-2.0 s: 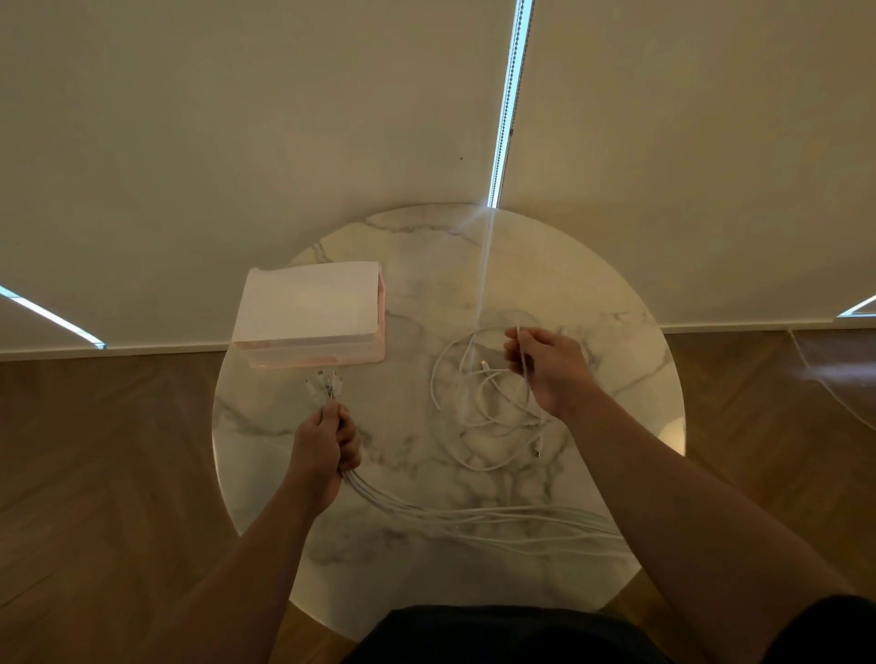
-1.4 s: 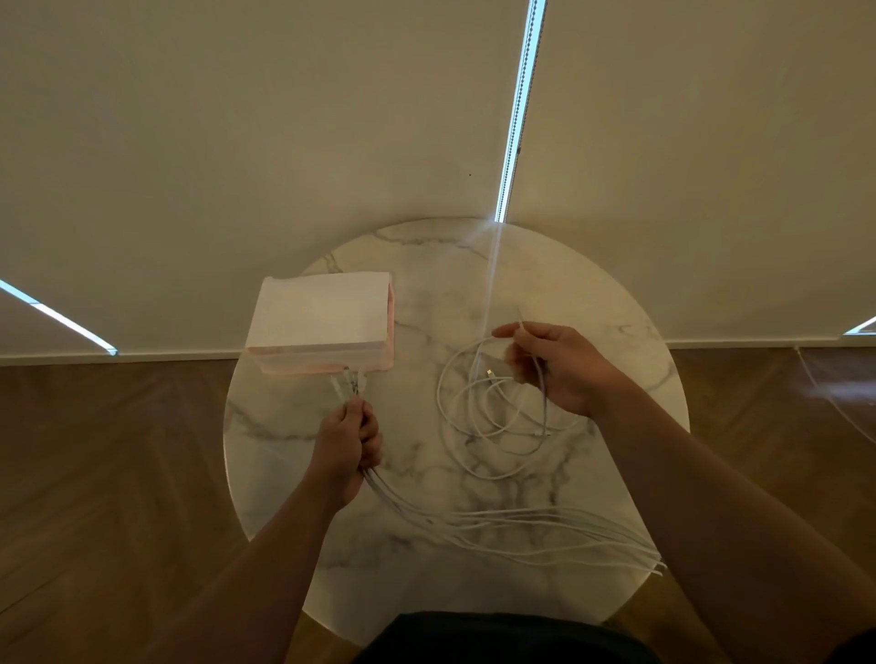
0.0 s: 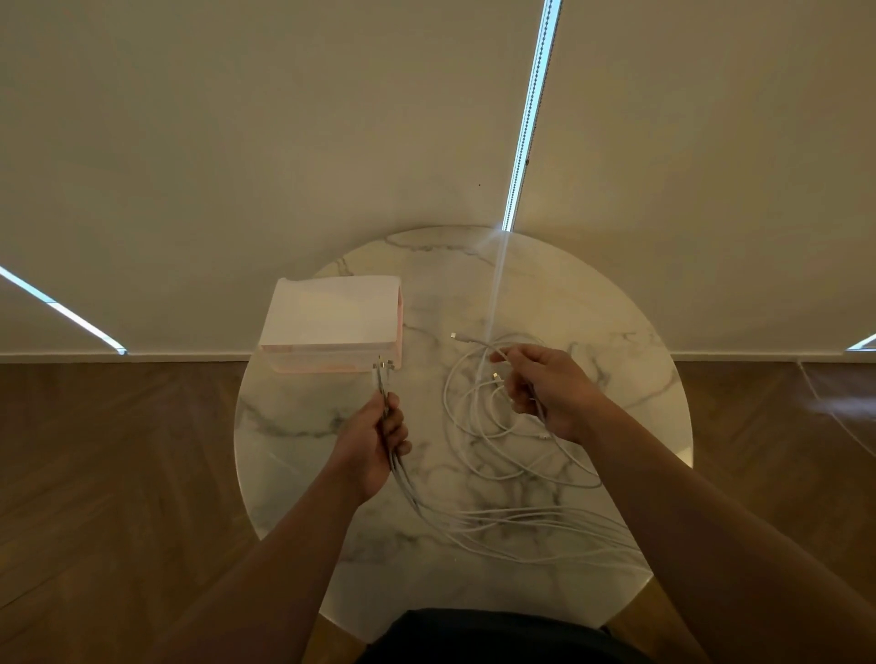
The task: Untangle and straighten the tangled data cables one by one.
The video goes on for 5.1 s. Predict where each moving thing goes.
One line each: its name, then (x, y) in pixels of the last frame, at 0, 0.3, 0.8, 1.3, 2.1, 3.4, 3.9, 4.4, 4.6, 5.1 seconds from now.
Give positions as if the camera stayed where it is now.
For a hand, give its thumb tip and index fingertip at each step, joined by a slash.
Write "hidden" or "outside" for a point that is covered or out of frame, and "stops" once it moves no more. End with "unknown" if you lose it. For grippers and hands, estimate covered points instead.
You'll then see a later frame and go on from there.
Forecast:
bundle of white data cables: (458, 524) (459, 528) (458, 534) (461, 517) (451, 518) (465, 547) stops
white data cable: (561, 452) (555, 463) (493, 476) (481, 448) (487, 476) (488, 482) (502, 432) (511, 425) (536, 413) (559, 416)
left hand: (382, 393)/(396, 407) (387, 394)/(400, 408) (389, 381)/(429, 412) (381, 380)/(393, 398) (348, 394)/(357, 408) (425, 413)/(424, 440) (427, 414)/(429, 442) (417, 412)/(420, 439) (413, 414)/(416, 441) (420, 408)/(422, 437)
right hand: (509, 354)/(492, 363) (473, 387)/(466, 390) (420, 415)/(416, 423) (422, 440)/(437, 470) (507, 506)/(506, 498) (502, 477)/(506, 478) (530, 435)/(526, 431) (545, 378)/(527, 377) (549, 349)/(539, 338) (556, 325)/(542, 329)

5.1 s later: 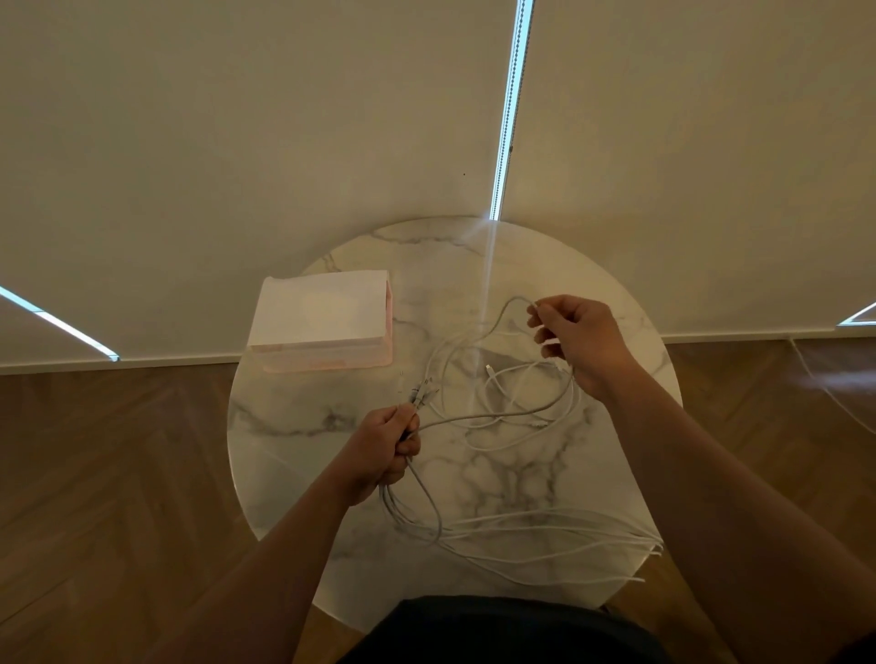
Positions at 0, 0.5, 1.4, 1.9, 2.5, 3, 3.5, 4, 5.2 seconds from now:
bundle of white data cables: (458, 538) (459, 536) (449, 518) (455, 509) (402, 488) (455, 501) (466, 529) (466, 552) (410, 416)
white data cable: (547, 404) (562, 412) (569, 469) (573, 498) (603, 489) (604, 567) hidden hidden hidden
left hand: (409, 402)/(412, 430) (407, 401)/(410, 428) (350, 370)/(366, 391) (306, 393)/(320, 407) (330, 369)/(347, 388) (295, 402)/(308, 415) (470, 456)/(471, 483) (469, 445)/(477, 476) (302, 367)/(316, 388)
right hand: (542, 312)/(529, 317) (578, 329)/(559, 327) (412, 470)/(414, 469) (559, 523)/(569, 500) (381, 515)/(403, 505) (521, 541)/(554, 547) (494, 512)/(518, 519) (495, 479)/(520, 488) (556, 538)/(580, 535)

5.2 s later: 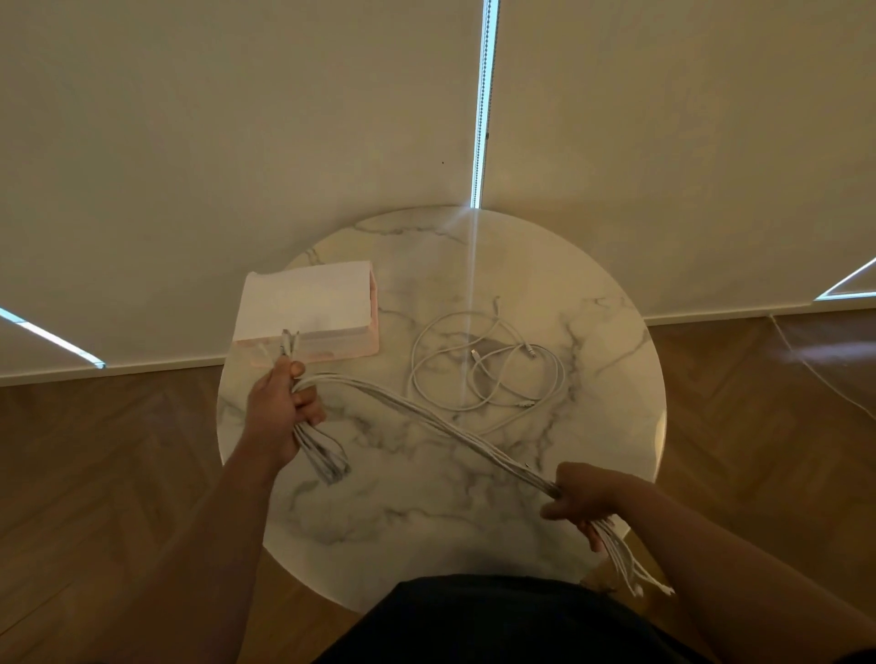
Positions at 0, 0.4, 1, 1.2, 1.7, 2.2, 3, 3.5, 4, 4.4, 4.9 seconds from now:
bundle of white data cables: (397, 400) (408, 404) (402, 395) (393, 398) (424, 412) (407, 383) (442, 459) (408, 468) (437, 459) (457, 484) (470, 492)
left hand: (286, 356)/(301, 375) (289, 366)/(294, 377) (265, 362)/(266, 368) (256, 368)/(254, 374) (301, 381)/(299, 386) (347, 368)/(354, 384) (303, 382)/(314, 393) (333, 346)/(342, 362) (297, 367)/(301, 372) (319, 423)/(316, 424) (315, 427)/(318, 431)
right hand: (544, 511)/(567, 508) (559, 503)/(581, 500) (564, 502)/(595, 501) (568, 511)/(600, 518) (631, 536)/(639, 530) (490, 466)/(518, 403) (586, 539)/(611, 524) (410, 478)/(413, 380) (460, 481)/(491, 488) (541, 517)/(569, 500) (530, 372)/(531, 378)

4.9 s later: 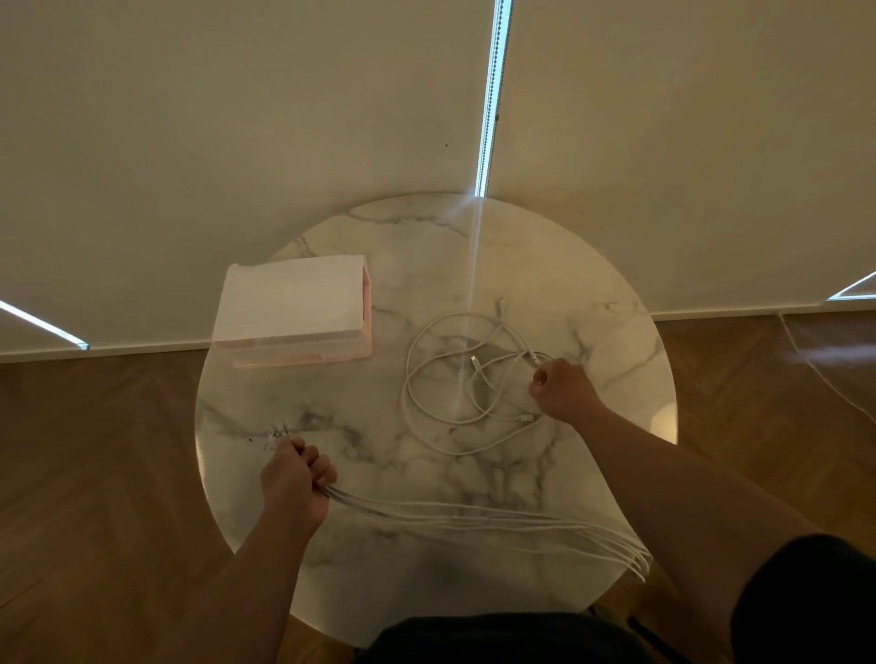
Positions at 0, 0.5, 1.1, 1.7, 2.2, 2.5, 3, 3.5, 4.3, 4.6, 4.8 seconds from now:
bundle of white data cables: (465, 519) (462, 514) (460, 513) (446, 530) (435, 538) (436, 535) (433, 531) (448, 528) (457, 592) (452, 550) (457, 562)
white data cable: (437, 364) (434, 358) (426, 328) (390, 462) (410, 493) (417, 497) (391, 404) (480, 487) (440, 434) (460, 404) (458, 386)
left hand: (298, 443)/(301, 449) (301, 425)/(311, 436) (300, 415)/(313, 427) (328, 400)/(352, 413) (335, 394)/(358, 423) (346, 394)/(369, 424) (321, 394)/(339, 417) (310, 405)/(322, 426) (410, 411)/(413, 447) (322, 401)/(324, 434) (329, 409)/(335, 442)
right hand: (534, 386)/(535, 391) (535, 357)/(540, 358) (545, 259)/(549, 256) (443, 372)/(432, 376) (375, 407)/(373, 409) (362, 418)/(376, 423) (379, 474)/(388, 479) (466, 492)/(493, 507) (439, 428)/(455, 433) (550, 400)/(558, 413) (531, 383)/(548, 397)

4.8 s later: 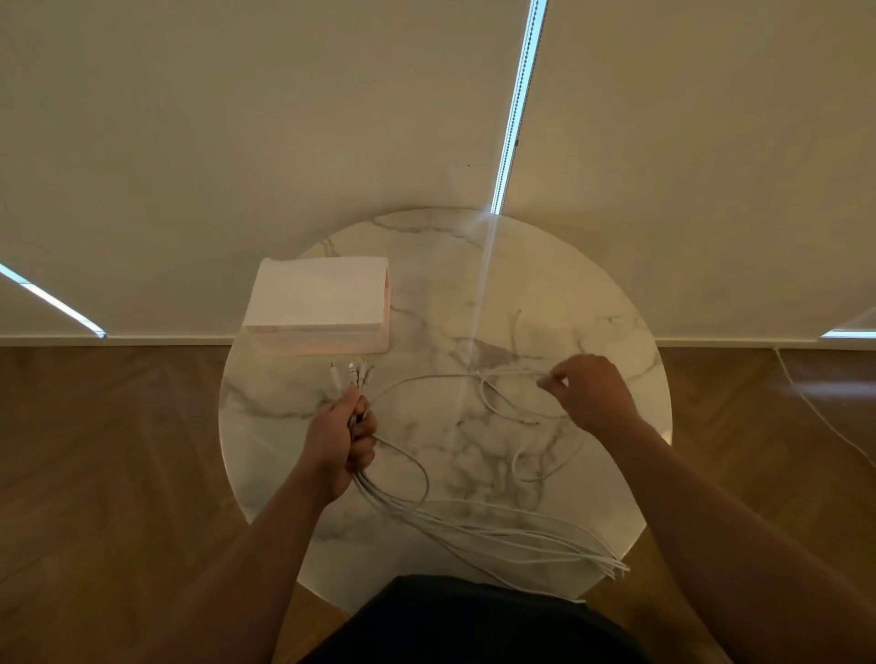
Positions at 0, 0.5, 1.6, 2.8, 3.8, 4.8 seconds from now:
white data cable: (472, 375) (462, 361) (492, 255) (497, 297) (497, 439) (414, 471)
white data cable: (527, 383) (537, 369) (558, 383) stops
left hand: (355, 386)/(360, 415) (353, 382)/(358, 410) (337, 387)/(344, 411) (341, 388)/(349, 411) (340, 386)/(350, 409) (378, 366)/(391, 401)
right hand: (538, 378)/(553, 392) (568, 340)/(570, 355) (563, 290)/(562, 307) (607, 325)/(593, 321) (596, 432)/(599, 435) (443, 463)/(406, 441)

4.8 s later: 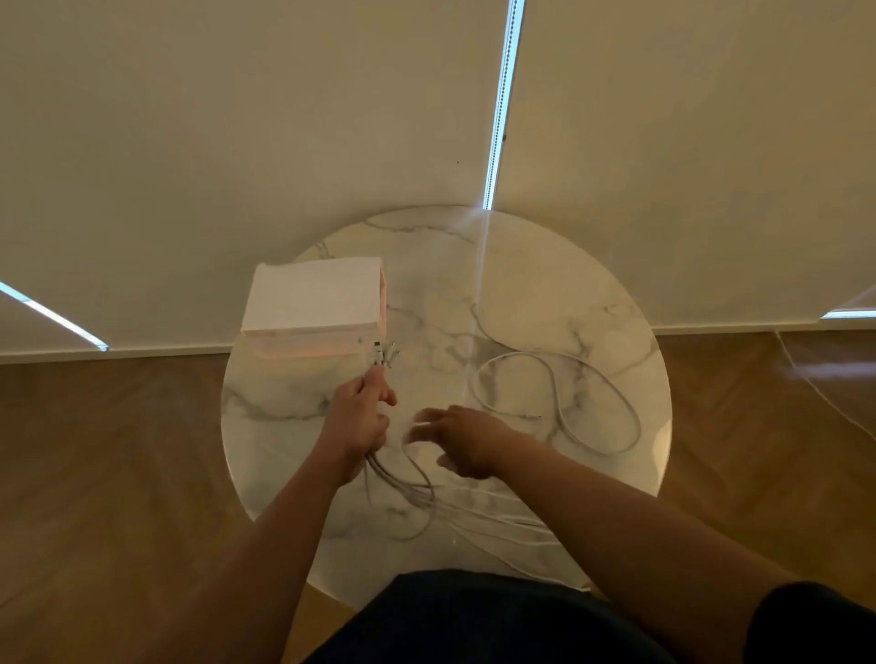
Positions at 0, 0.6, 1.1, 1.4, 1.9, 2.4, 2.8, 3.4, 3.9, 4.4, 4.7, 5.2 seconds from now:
bundle of white data cables: (458, 515) (452, 499) (453, 495) (457, 482) (447, 480) (440, 471) (427, 471) (416, 435) (414, 452) (463, 456) (458, 437) (428, 405)
white data cable: (415, 465) (440, 408) (499, 457) (518, 468) (521, 403) (543, 473) (551, 494) hidden hidden hidden hidden hidden
left hand: (373, 364)/(388, 398) (343, 364)/(350, 392) (331, 369)/(338, 393) (322, 352)/(333, 374) (301, 354)/(311, 374) (291, 353)/(303, 368) (265, 353)/(284, 367) (267, 305)/(286, 327) (251, 301)/(268, 333) (464, 412)/(458, 447) (440, 378)/(432, 413) (350, 327)/(351, 359)
right hand: (443, 457)/(406, 437) (431, 406)/(448, 360) (485, 466)/(506, 466) (533, 489)/(540, 486) (518, 420)/(542, 428) (548, 482)/(559, 492) (551, 488)/(581, 505) (416, 455)/(448, 469) (511, 498)/(535, 507) (483, 466)/(487, 476) (486, 479)/(513, 497) (535, 521)/(551, 531)

